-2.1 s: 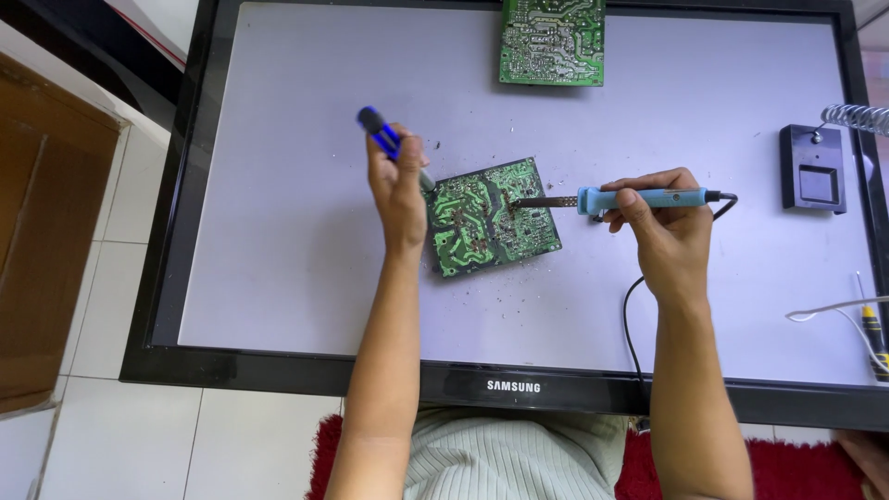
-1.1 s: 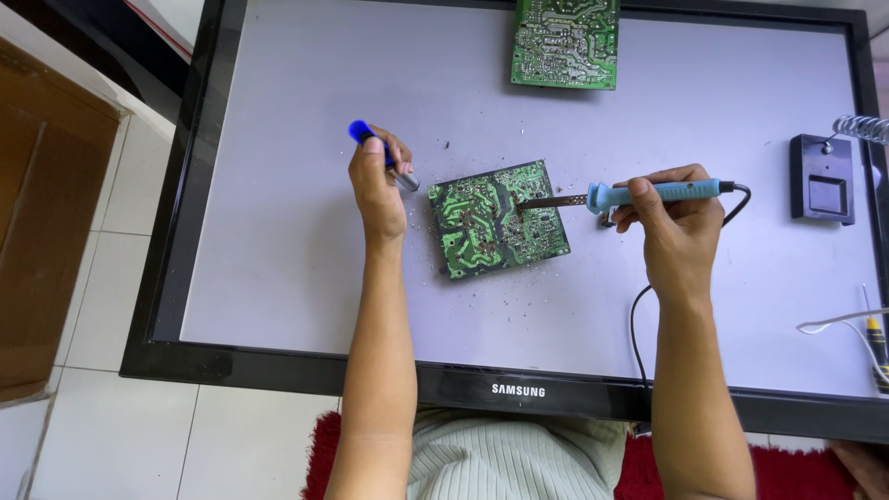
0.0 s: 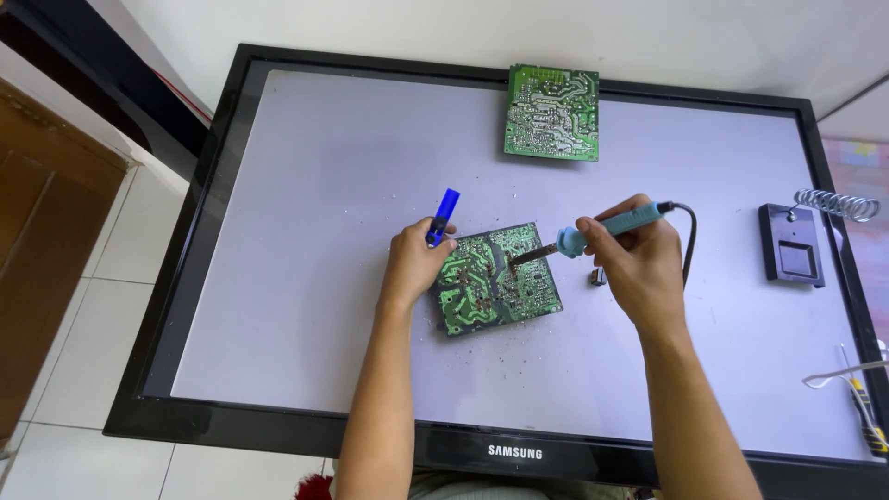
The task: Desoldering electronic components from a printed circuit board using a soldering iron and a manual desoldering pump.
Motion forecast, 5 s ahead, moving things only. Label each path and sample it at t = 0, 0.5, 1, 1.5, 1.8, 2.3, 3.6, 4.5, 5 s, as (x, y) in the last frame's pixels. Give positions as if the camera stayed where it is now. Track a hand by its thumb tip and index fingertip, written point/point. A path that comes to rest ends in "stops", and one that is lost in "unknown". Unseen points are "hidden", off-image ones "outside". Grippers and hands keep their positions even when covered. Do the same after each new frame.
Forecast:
light blue soldering iron: (592, 236) (566, 215) (570, 225) (626, 252) (617, 257) (605, 253) (585, 242) (579, 294) (615, 295)
blue desoldering pump: (436, 233) (435, 234) (435, 235) (436, 234) (439, 234) (442, 235) (440, 238) (462, 209) (497, 213)
left hand: (452, 247)/(454, 232) (452, 245)/(455, 235) (451, 243)/(455, 234) (452, 241)/(455, 232) (453, 243)/(457, 237) (456, 244)/(457, 238) (456, 243)/(455, 238) (477, 202)/(479, 192) (516, 215)/(515, 205)
right hand: (576, 224)/(594, 228) (551, 223)/(561, 215) (553, 229)/(562, 220) (638, 228)/(644, 247) (623, 238)/(628, 255) (602, 234)/(616, 249) (568, 243)/(579, 243) (562, 307)/(570, 292) (600, 293)/(612, 289)

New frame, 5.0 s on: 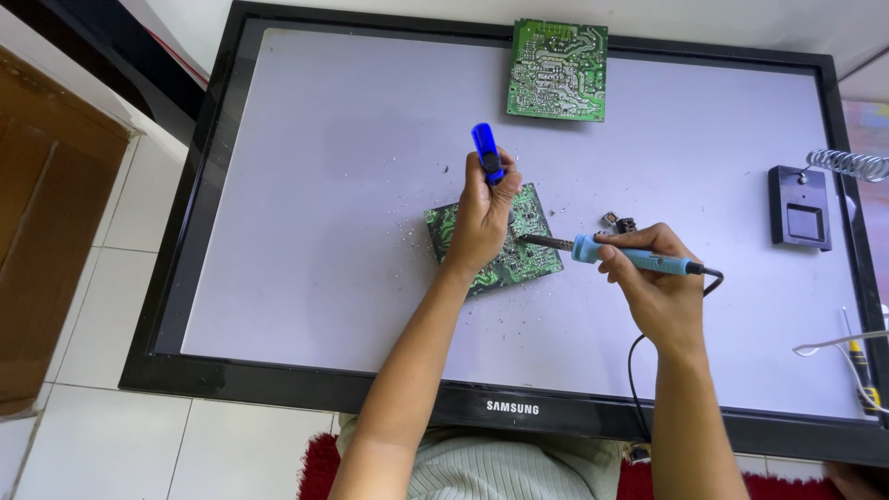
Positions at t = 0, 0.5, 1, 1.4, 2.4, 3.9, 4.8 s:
light blue soldering iron: (611, 254) (618, 252) (613, 227) (619, 228) (625, 231) (590, 202) (609, 221)
blue desoldering pump: (495, 172) (514, 186) (400, 174) (408, 178) (452, 201) (450, 205) (481, 172)
left hand: (513, 173)/(513, 164) (531, 193)/(533, 189) (396, 158)/(416, 178) (402, 158)/(427, 183) (469, 211)/(468, 203) (466, 213)/(464, 207) (499, 166)/(498, 156)
right hand: (597, 252)/(609, 248) (606, 247)/(617, 243) (619, 214)/(626, 217) (627, 209)/(638, 214) (624, 211)/(641, 221) (576, 184)/(600, 199) (597, 211)/(612, 216)

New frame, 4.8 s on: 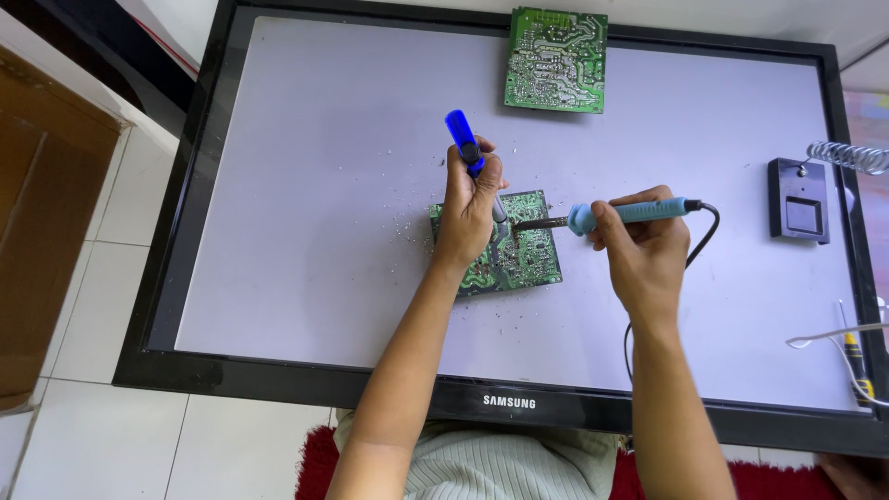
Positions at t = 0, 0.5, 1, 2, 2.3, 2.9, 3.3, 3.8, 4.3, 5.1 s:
light blue soldering iron: (606, 215) (618, 237) (621, 243) (629, 243) (621, 244) (619, 220) (604, 217) (597, 209) (553, 170) (597, 166)
blue desoldering pump: (476, 165) (502, 173) (521, 183) (441, 162) (445, 188) (423, 186) stops
left hand: (495, 159)/(494, 149) (522, 176)/(523, 166) (540, 184)/(540, 179) (467, 170)/(451, 162) (465, 197)/(457, 192) (443, 198)/(441, 194) stops
right hand: (594, 205)/(609, 210) (614, 221)/(626, 231) (614, 229)/(629, 232) (628, 230)/(636, 234) (626, 230)/(632, 235) (628, 203)/(633, 209) (611, 200)/(617, 208) (591, 190)/(605, 201) (539, 167)/(557, 167) (598, 141)/(611, 142)

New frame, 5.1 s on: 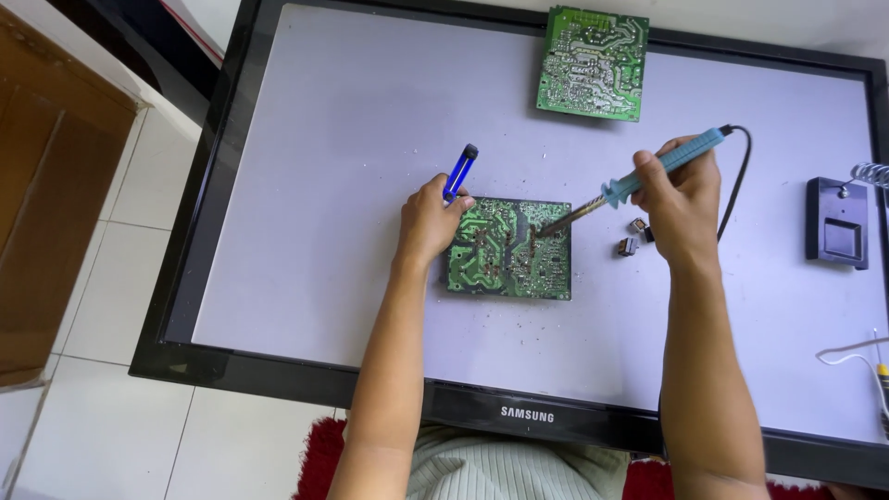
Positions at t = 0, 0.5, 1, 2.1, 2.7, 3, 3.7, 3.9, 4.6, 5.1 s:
light blue soldering iron: (636, 181) (584, 152) (491, 194) (655, 250) (639, 247) (635, 244) (629, 190) (636, 210) (656, 226) (645, 219)
right hand: (640, 156)/(653, 157) (574, 125)/(597, 129) (488, 213)/(498, 210) (657, 244)/(677, 242) (643, 233)/(656, 236) (635, 228)/(650, 237) (633, 171)/(647, 183) (635, 189)/(648, 203) (672, 221)/(672, 219) (652, 207)/(653, 207)

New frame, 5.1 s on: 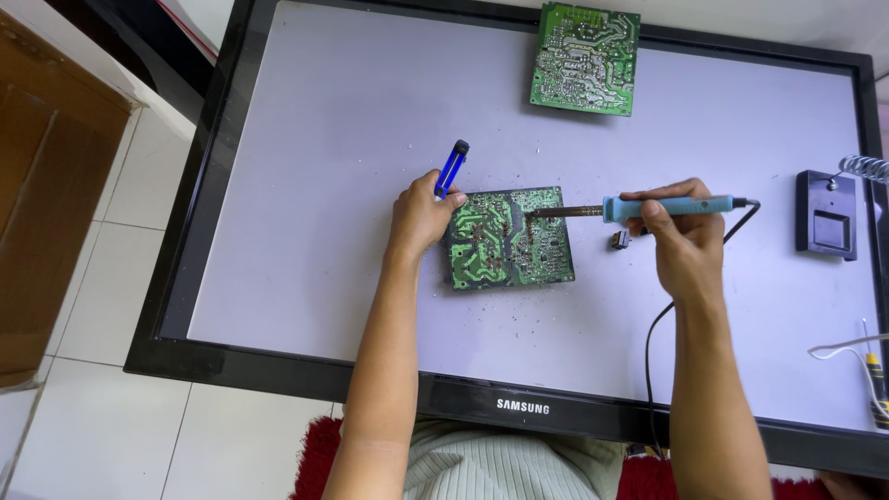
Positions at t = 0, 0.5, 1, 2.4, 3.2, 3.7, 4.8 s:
light blue soldering iron: (638, 210) (601, 170) (566, 161) (641, 234) (620, 170) (585, 175) (642, 205)
blue desoldering pump: (443, 186) (443, 186) (442, 187) (481, 180) (446, 174) (448, 183) (516, 161)
left hand: (462, 199)/(460, 195) (461, 195)/(454, 195) (462, 197)/(455, 195) (475, 160)/(497, 199) (467, 189)/(454, 174) (466, 195)/(461, 191) (540, 159)/(536, 153)
right hand: (644, 198)/(645, 198) (593, 174)/(588, 167) (553, 161)/(568, 155) (635, 230)/(644, 224) (612, 170)/(636, 142) (574, 182)/(584, 162) (652, 184)/(670, 194)

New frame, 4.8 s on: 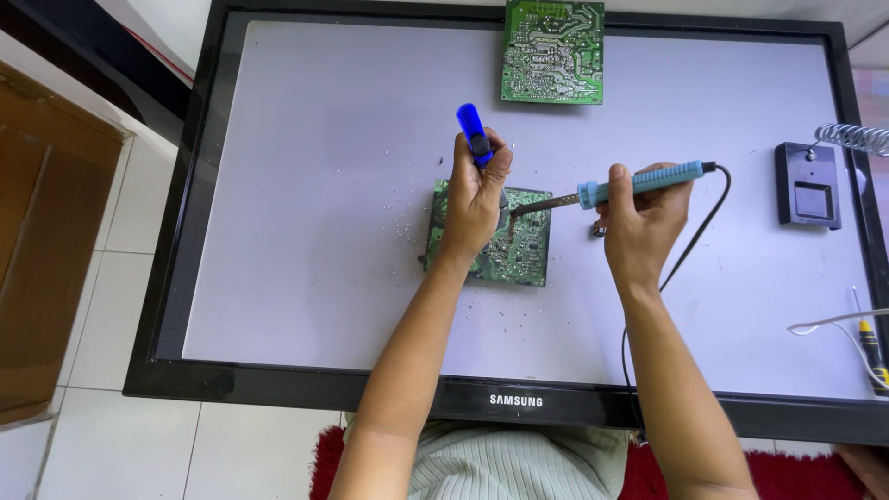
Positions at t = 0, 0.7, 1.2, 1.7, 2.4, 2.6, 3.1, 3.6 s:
light blue soldering iron: (613, 190) (628, 216) (635, 216) (617, 217) (585, 181) (576, 172) (554, 161) (597, 172)
blue desoldering pump: (482, 157) (510, 166) (462, 159) (437, 182) (423, 199) (424, 199) (422, 198) (426, 149)
left hand: (504, 153)/(502, 147) (534, 161)/(530, 159) (491, 155)/(484, 152) (451, 192)/(444, 183) (442, 211)/(437, 205) (443, 210)/(437, 205) (441, 211)/(435, 207) (446, 139)/(444, 124)
right hand: (621, 168)/(639, 177) (626, 196)/(651, 200) (642, 200)/(661, 205) (622, 198)/(643, 204) (577, 168)/(597, 169) (562, 162)/(578, 161) (534, 150)/(562, 155) (588, 156)/(609, 167)

